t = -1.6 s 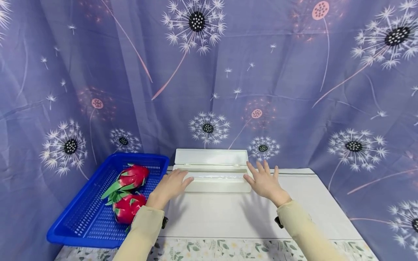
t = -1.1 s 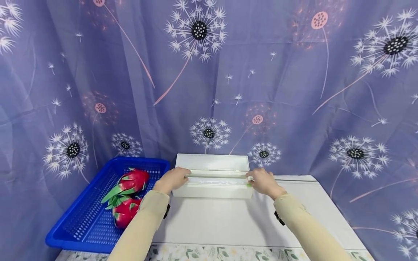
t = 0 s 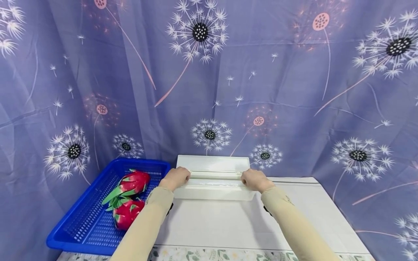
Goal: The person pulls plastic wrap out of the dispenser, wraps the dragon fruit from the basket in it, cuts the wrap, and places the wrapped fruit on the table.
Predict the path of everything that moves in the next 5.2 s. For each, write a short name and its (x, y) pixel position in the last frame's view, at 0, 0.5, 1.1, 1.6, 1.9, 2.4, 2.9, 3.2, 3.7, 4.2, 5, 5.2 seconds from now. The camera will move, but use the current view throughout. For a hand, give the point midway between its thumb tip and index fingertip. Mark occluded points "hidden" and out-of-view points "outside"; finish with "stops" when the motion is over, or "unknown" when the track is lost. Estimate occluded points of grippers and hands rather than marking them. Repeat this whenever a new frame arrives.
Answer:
clear plastic wrap sheet: (215, 181) (215, 180) (215, 178) (215, 176) (215, 174) (215, 172) (215, 170) (215, 168) (215, 166) (215, 164) (215, 161) (215, 160)
left hand: (187, 181) (186, 177) (185, 175) (181, 169) (183, 167) (184, 164) (185, 158) (185, 156) (183, 153) (183, 148) (182, 143) (182, 141)
right hand: (251, 182) (251, 180) (250, 176) (252, 172) (253, 171) (255, 167) (257, 162) (259, 160) (257, 156) (258, 152) (260, 147) (262, 145)

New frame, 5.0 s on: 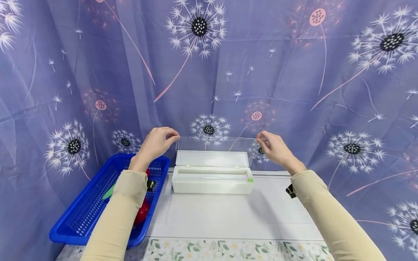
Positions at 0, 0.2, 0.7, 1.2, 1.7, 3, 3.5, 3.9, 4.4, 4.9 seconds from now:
clear plastic wrap sheet: (215, 155) (215, 154) (215, 150) (216, 145) (217, 142) (218, 134) (217, 131) (218, 132) (218, 144) (218, 171)
left hand: (182, 138) (182, 136) (181, 130) (180, 122) (179, 116) (179, 101) (177, 96) (176, 97) (170, 119) (166, 165)
right hand: (259, 141) (260, 139) (261, 134) (262, 125) (263, 119) (267, 105) (269, 101) (271, 101) (278, 128) (287, 165)

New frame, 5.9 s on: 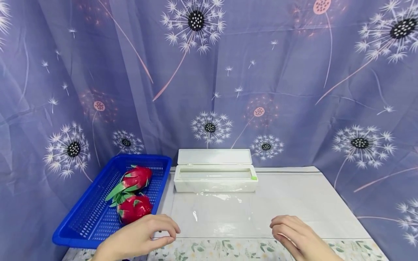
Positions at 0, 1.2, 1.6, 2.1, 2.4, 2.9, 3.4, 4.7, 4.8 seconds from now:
clear plastic wrap sheet: (219, 209) (219, 222) (218, 225) stops
left hand: (177, 241) outside outside (181, 257) (185, 246) (187, 236) (183, 230) (137, 204) (137, 205)
right hand: (276, 237) outside outside (260, 229) (255, 215) stops

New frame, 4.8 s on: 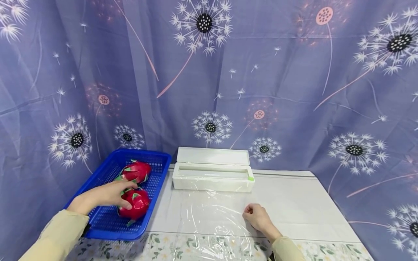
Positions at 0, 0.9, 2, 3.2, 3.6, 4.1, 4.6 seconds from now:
red dragon fruit: (133, 204) (135, 203) (140, 182) (198, 192) (213, 206) (219, 213) (222, 210)
left hand: (136, 199) (138, 204) (145, 183) (202, 195) (217, 208) (224, 215) (226, 210)

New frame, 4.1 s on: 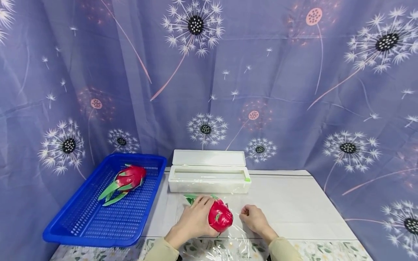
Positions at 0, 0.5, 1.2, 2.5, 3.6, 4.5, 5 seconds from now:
left hand: (221, 217) (223, 212) (223, 212) (226, 214) (225, 214) (206, 216) (185, 256)
right hand: (245, 216) (244, 216) (243, 216) (244, 216) (246, 217) (248, 216) (249, 239)

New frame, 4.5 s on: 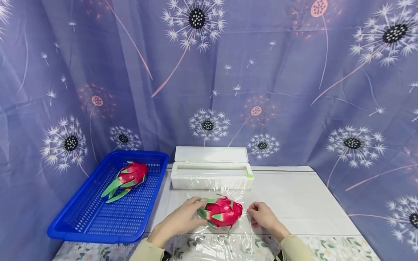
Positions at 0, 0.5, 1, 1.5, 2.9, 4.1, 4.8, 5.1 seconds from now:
clear plastic wrap sheet: (215, 230) (215, 230) (215, 227) (215, 227) (215, 215) (216, 207) stops
left hand: (209, 212) (188, 252) outside outside (181, 220) (186, 191) (196, 184) (196, 183)
right hand: (250, 213) (252, 235) outside outside (259, 219) (255, 201) stops

